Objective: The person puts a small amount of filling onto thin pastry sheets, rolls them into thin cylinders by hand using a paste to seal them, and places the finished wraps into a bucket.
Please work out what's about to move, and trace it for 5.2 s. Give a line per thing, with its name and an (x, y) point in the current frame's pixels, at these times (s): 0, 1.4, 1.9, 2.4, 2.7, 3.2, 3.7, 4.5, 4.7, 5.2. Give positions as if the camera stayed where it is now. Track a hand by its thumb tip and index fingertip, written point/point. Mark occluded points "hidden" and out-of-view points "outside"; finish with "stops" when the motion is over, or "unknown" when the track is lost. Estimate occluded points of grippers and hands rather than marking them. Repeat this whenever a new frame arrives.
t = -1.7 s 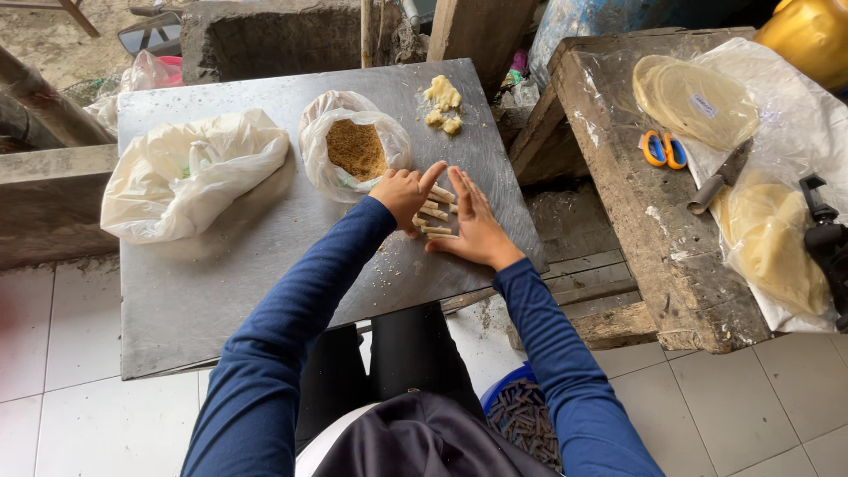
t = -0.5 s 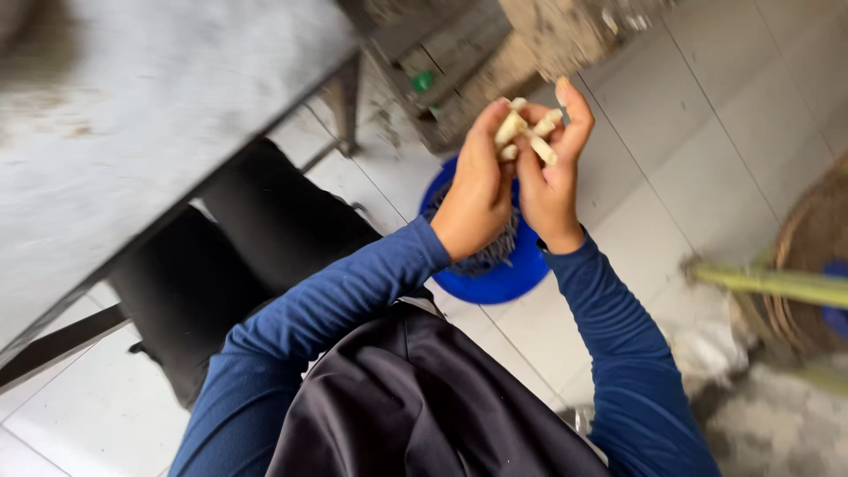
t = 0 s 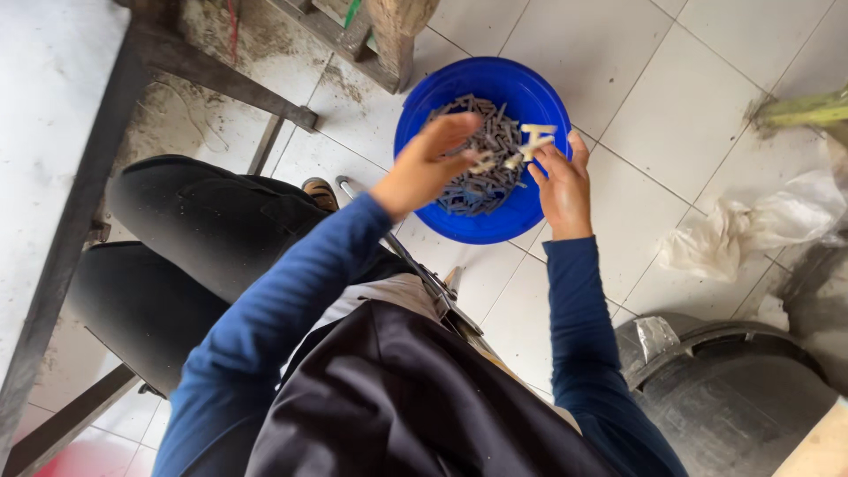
blue plastic basin: (482, 150) (500, 127) (481, 109) (536, 136) stops
left hand: (474, 157)/(476, 120) (228, 345)/(208, 340) (250, 333)/(234, 328) (271, 306)/(256, 302) (227, 299)/(211, 302) (175, 351)/(158, 372) outside outside outside outside
right hand: (554, 153)/(570, 134) (436, 194)/(440, 183) (450, 197)/(453, 185) (432, 68)/(411, 25) (413, 131)/(401, 103) (435, 129)/(436, 105) outside outside outside outside

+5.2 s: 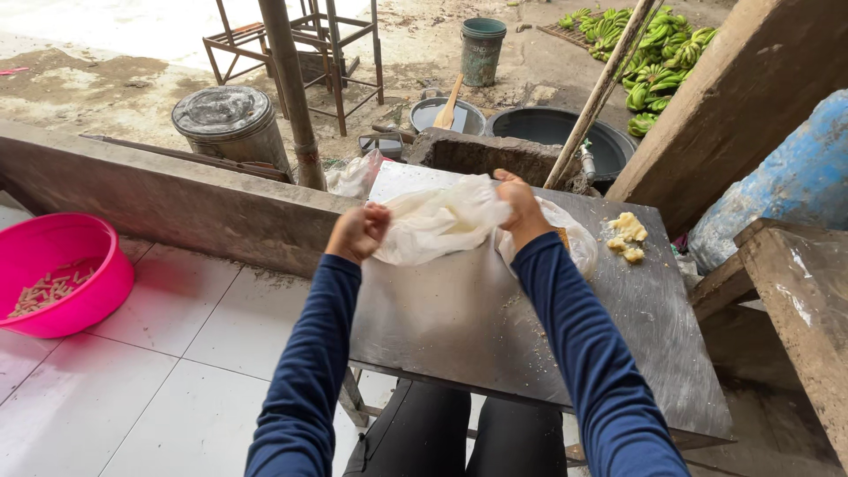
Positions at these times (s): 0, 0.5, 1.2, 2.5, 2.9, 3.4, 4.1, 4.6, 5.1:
white plastic bag of pastry sheets: (435, 221) (455, 239) (466, 205) (467, 235) (467, 235) (467, 235) (439, 239) (416, 208) (423, 224)
stack of triangular pastry sheets: hidden hidden (469, 207) (465, 220) (474, 223) (446, 341) (439, 318) stops
left hand: (385, 204)/(378, 196) (387, 215)/(379, 158) (449, 237)/(448, 229) (457, 221)/(464, 202) (444, 231)/(450, 195) (448, 321)/(445, 284) (417, 267)/(426, 226) (438, 218)/(411, 187) (425, 246)/(435, 212)
right hand: (486, 180)/(495, 159) (507, 189)/(525, 156) (533, 213)/(534, 176) (718, 476)/outside outside outside/(737, 473) (500, 266)/(504, 211) (444, 164)/(438, 154) (462, 241)/(451, 209)

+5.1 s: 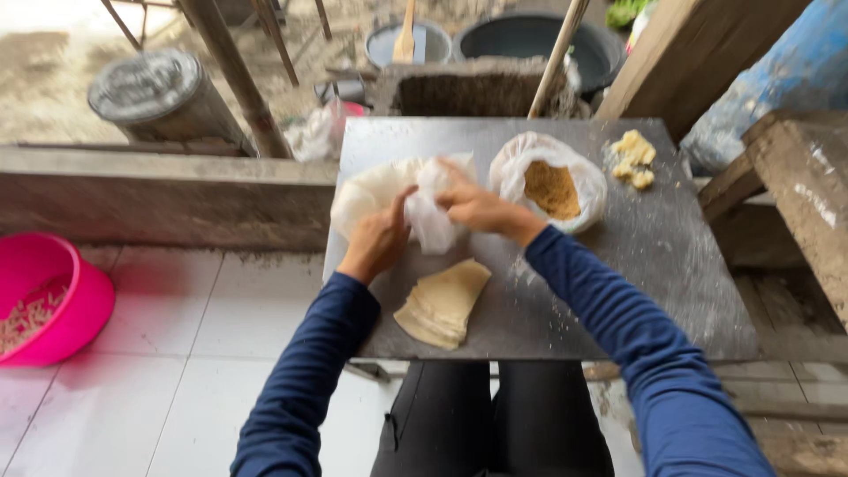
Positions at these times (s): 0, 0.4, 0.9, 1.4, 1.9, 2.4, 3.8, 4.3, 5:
white plastic bag of pastry sheets: (401, 203) (416, 189) (399, 195) (402, 202) stops
thin pastry wrapper: hidden hidden hidden (584, 326) (503, 352) (472, 356) (527, 289) (554, 281) (573, 287)
thin pastry wrapper: hidden hidden hidden hidden hidden hidden hidden (524, 296) (480, 289)
left hand: (408, 222)/(412, 181) (407, 182)/(416, 139) (422, 205)/(416, 176) (562, 338)/(550, 270) (492, 358)/(484, 317) (420, 351)/(360, 314) (496, 318)/(490, 286) (527, 303)/(510, 269) (497, 335)/(475, 306)
right hand: (448, 209)/(430, 173) (493, 275)/(485, 216) (485, 274)/(482, 232) (594, 296)/(587, 250) (580, 348)/(580, 298) (487, 341)/(480, 295) (509, 317)/(513, 278) (590, 265)/(615, 240) (522, 300)/(530, 262)

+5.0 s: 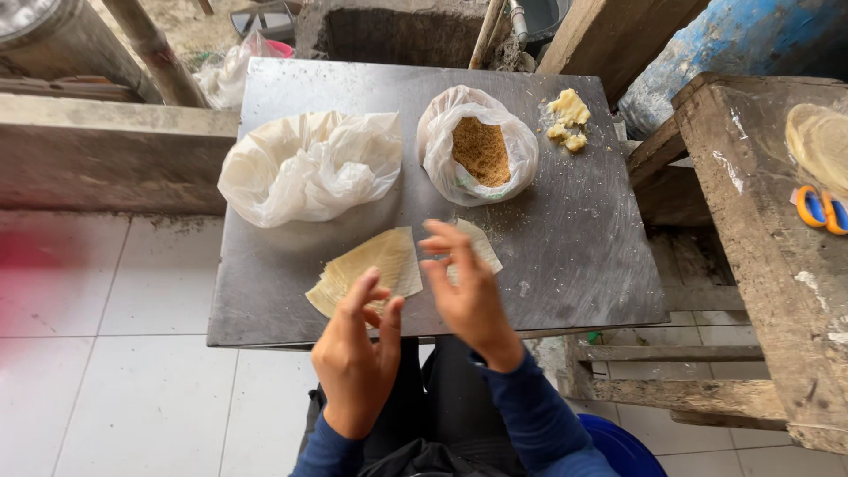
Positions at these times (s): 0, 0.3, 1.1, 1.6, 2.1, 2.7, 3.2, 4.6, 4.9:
thin pastry wrapper: (477, 248) (449, 246) (456, 269) (455, 267) (454, 263) (456, 263) (456, 270) (460, 263) (464, 258)
left hand: (398, 301)/(371, 272) (433, 291)/(428, 250) (446, 294)/(455, 264) (444, 286)/(457, 260) (443, 286)/(454, 259) (438, 292)/(451, 264) (440, 287)/(436, 257) (436, 276)/(425, 241) (457, 284)/(454, 248)
right hand: (428, 263)/(434, 223) (462, 274)/(459, 243) (491, 246)/(448, 227) (479, 249)/(441, 235) (466, 237)/(444, 221) (480, 240)/(459, 227) (487, 168)/(486, 124) (457, 269)/(452, 233) (476, 281)/(491, 240)

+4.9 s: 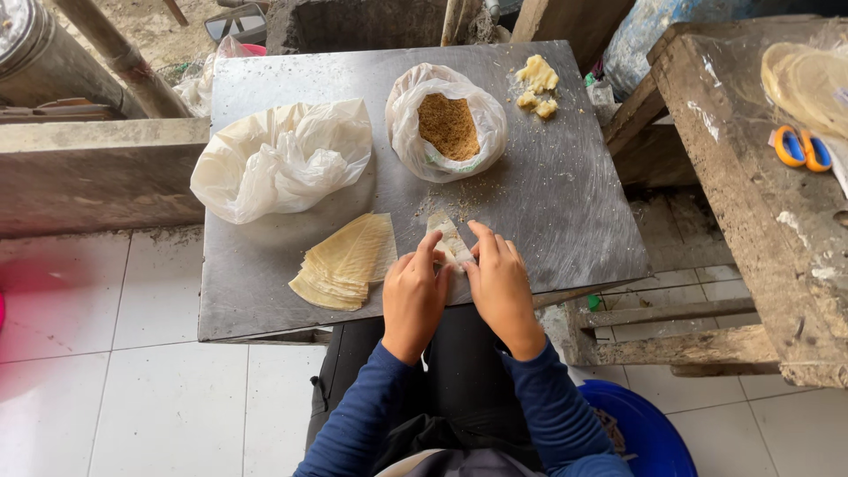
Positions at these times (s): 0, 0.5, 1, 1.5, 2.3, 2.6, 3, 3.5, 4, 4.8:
thin pastry wrapper: (448, 241) (446, 238) (446, 234) (447, 230) (446, 235) (444, 232) (446, 243) (446, 250) (437, 240) (520, 149)
thin pastry wrapper: (380, 245) (380, 245) (380, 245) (380, 245) (380, 245) (380, 245) (380, 245) (380, 245) (385, 247) (448, 221)
left hand: (445, 267)/(436, 233) (444, 270)/(457, 241) (445, 267)/(454, 237) (442, 252)/(434, 214) (434, 253)/(439, 227) (444, 243)/(428, 215) (442, 256)/(438, 231) (440, 261)/(437, 239) (381, 236)/(354, 205) (430, 222)/(428, 193)
right hand: (465, 263)/(474, 221) (457, 260)/(474, 218) (452, 261)/(464, 224) (449, 249)/(446, 196) (450, 255)/(452, 209) (449, 243)/(460, 194) (453, 254)/(456, 218) (455, 257)/(464, 225) (436, 196)/(457, 167) (522, 167)/(531, 133)

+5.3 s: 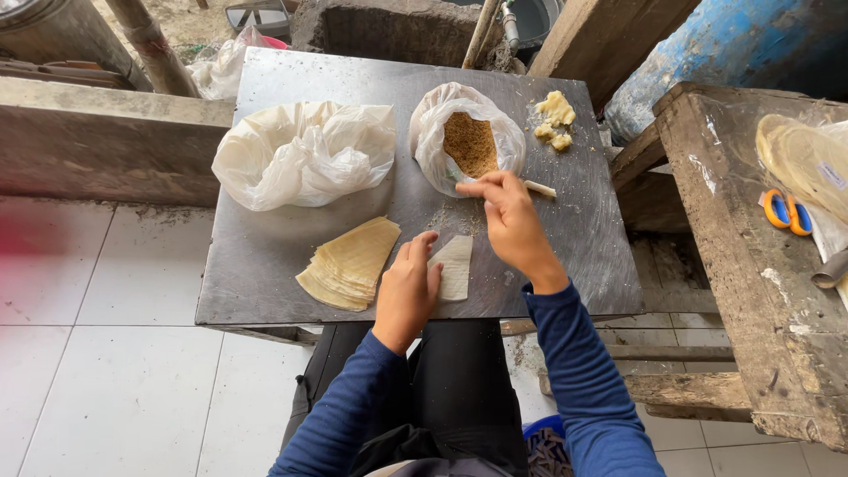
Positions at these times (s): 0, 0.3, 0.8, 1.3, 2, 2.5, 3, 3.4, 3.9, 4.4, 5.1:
thin pastry wrapper: (452, 268) (458, 253) (450, 248) (450, 247) (448, 249) (451, 256) (445, 255) (448, 253) (449, 249) (454, 246) (458, 237)
left hand: (438, 264)/(432, 234) (449, 247)/(446, 222) (443, 275)/(436, 245) (441, 287)/(452, 261) (443, 289)/(452, 266) (444, 286)/(435, 257) (437, 273)/(426, 239) (438, 279)/(413, 233) (444, 275)/(437, 233) (455, 278)/(463, 243) (451, 254)/(444, 219)
right hand: (491, 204)/(462, 187) (565, 165)/(547, 137) (533, 126)/(525, 119) (498, 238)/(463, 221) (460, 248)/(441, 225) (472, 162)/(480, 113) (453, 161)/(464, 117) (445, 253)/(435, 209) (468, 270)/(481, 228) (472, 263)/(482, 227) (459, 251)/(463, 209)

